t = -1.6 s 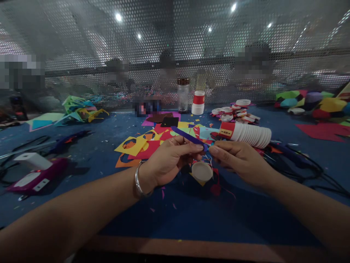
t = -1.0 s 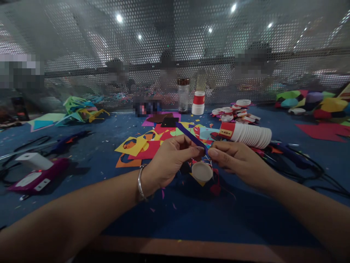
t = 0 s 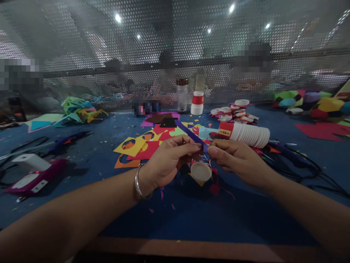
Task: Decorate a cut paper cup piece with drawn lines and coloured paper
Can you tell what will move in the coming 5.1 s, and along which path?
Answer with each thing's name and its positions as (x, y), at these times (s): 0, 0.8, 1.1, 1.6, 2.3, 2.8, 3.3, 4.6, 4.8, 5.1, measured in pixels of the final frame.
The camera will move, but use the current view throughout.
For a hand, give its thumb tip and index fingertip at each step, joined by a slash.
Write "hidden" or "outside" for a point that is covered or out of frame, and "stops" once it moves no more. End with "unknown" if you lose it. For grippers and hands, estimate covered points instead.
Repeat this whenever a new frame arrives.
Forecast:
dark blue paper strip: (192, 135) (193, 138) (191, 141) (191, 142) (188, 136) (194, 138) (193, 142) (193, 151) (190, 145) (192, 144)
left hand: (206, 146)/(195, 148) (210, 151)/(199, 153) (213, 152)/(207, 154) (213, 150)/(208, 153) (196, 149)/(194, 148) (206, 151)/(198, 152) (192, 141)/(198, 156) (195, 146)/(189, 138) (193, 144)/(196, 135) (194, 149)/(201, 131)
right hand: (206, 147)/(218, 163) (207, 149)/(213, 164) (207, 149)/(209, 164) (208, 148)/(208, 165) (209, 141)/(217, 155) (201, 152)/(212, 157) (206, 152)/(214, 157) (204, 148)/(210, 154) (203, 151)/(208, 154) (203, 150)/(206, 156)

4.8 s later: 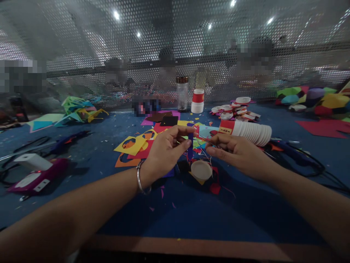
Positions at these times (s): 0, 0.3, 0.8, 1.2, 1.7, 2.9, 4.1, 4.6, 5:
dark blue paper strip: (190, 143) (192, 142) (196, 143) (198, 147) (199, 146) (201, 150) (187, 156) (187, 163) (187, 163)
white cut paper cup base: (201, 170) (201, 170) (201, 170) (201, 170) (201, 170) (201, 170) (201, 170) (202, 171) (200, 159)
left hand: (193, 142)/(196, 134) (194, 148)/(201, 130) (197, 154)/(205, 134) (200, 157)/(207, 135) (200, 160)/(209, 135) (199, 161)/(211, 138) (180, 169)/(192, 159) (204, 184)/(198, 161) (197, 170)/(198, 154)
right hand: (203, 149)/(208, 153) (203, 148)/(206, 155) (202, 152)/(208, 161) (200, 158)/(208, 163) (201, 157)/(211, 165) (202, 157)/(212, 163) (206, 151)/(212, 156) (206, 150)/(209, 154) (207, 146)/(212, 152)

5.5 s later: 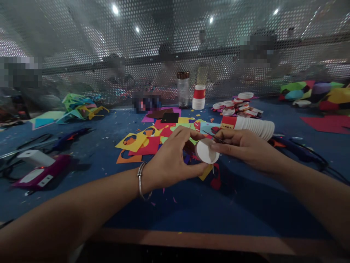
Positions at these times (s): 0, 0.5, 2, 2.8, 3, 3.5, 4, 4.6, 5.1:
white cut paper cup base: (207, 150) (206, 148) (197, 141) (197, 141) (197, 141) (197, 141) (196, 142) (195, 149) (202, 163)
left hand: (206, 164)/(204, 143) (212, 165)/(202, 141) (193, 153)/(200, 135) (197, 151)/(200, 134) (196, 151)/(203, 136) (197, 151)/(202, 136) (198, 151)/(202, 135) (195, 151)/(198, 153) (206, 165)/(205, 168)
right hand: (207, 145)/(214, 150) (206, 150)/(214, 153) (206, 150)/(221, 161) (208, 148)/(223, 158) (208, 148)/(223, 159) (208, 149)/(224, 160) (207, 150)/(225, 160) (205, 151)/(221, 156) (203, 152)/(211, 159)

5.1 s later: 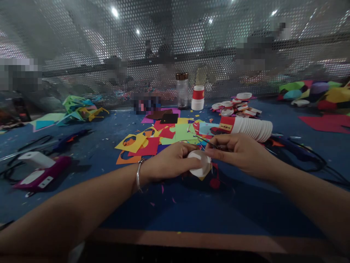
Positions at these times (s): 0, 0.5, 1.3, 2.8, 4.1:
white cut paper cup base: (200, 163) (205, 163) (198, 147) (199, 149) (203, 145)
small dark scissors: (210, 143) (212, 140) (214, 143) (216, 134) (220, 139)
left hand: (204, 165)/(203, 167) (216, 165)/(213, 166) (200, 148)/(202, 151) (204, 153)/(201, 154) (206, 161)/(208, 135)
right hand: (201, 152)/(209, 159) (204, 150)/(212, 155) (209, 149)/(211, 153) (211, 140)/(221, 151) (205, 145)/(214, 151)

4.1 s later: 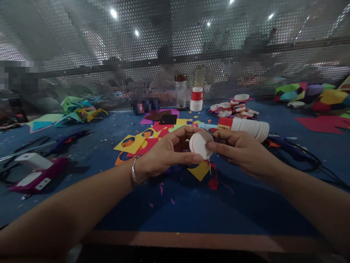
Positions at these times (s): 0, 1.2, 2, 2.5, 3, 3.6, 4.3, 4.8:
white cut paper cup base: (201, 145) (191, 140) stops
left hand: (204, 162)/(206, 136) (199, 154)/(192, 131) (199, 154)/(194, 132) (201, 152)/(195, 133) (199, 152)/(195, 133) (196, 154)/(198, 134) (198, 153)/(199, 134) (199, 155)/(197, 134)
right hand: (203, 146)/(212, 152) (203, 147)/(214, 161) (202, 147)/(222, 162) (202, 149)/(223, 163) (204, 146)/(221, 161) (203, 147)/(223, 161) stops

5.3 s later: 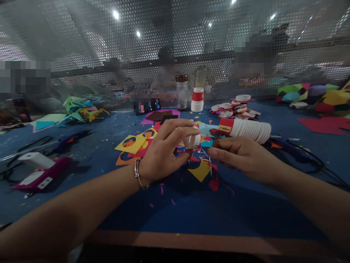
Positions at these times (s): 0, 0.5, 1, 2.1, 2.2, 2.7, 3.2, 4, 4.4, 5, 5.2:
white cut paper cup base: (192, 139) (193, 150) (197, 161) (198, 159) (199, 163) (195, 152) (195, 151) (198, 154) (195, 154) stops
small dark scissors: hidden (209, 140) (209, 143) (216, 138) (217, 138) (210, 143) (213, 150) (216, 154) (215, 152) (211, 135) (208, 139)
left hand: (194, 147)/(202, 135) (195, 150)/(195, 154) (204, 163)/(200, 165) (208, 163)/(207, 166) (210, 167)/(207, 168) (200, 156)/(197, 160) (197, 156)/(200, 156) (198, 159)/(199, 164) (202, 158)/(201, 164) (205, 157)/(200, 148) (204, 156)/(199, 146)
right hand: (205, 149)/(228, 163) (204, 146)/(221, 155) (200, 157)/(210, 160) (205, 148)/(215, 157) (206, 148)/(215, 157) (205, 149)/(205, 153) (203, 157)/(211, 160) (204, 161)/(219, 165) (205, 155)/(220, 165) (207, 137)/(218, 152) (204, 142)/(217, 153)

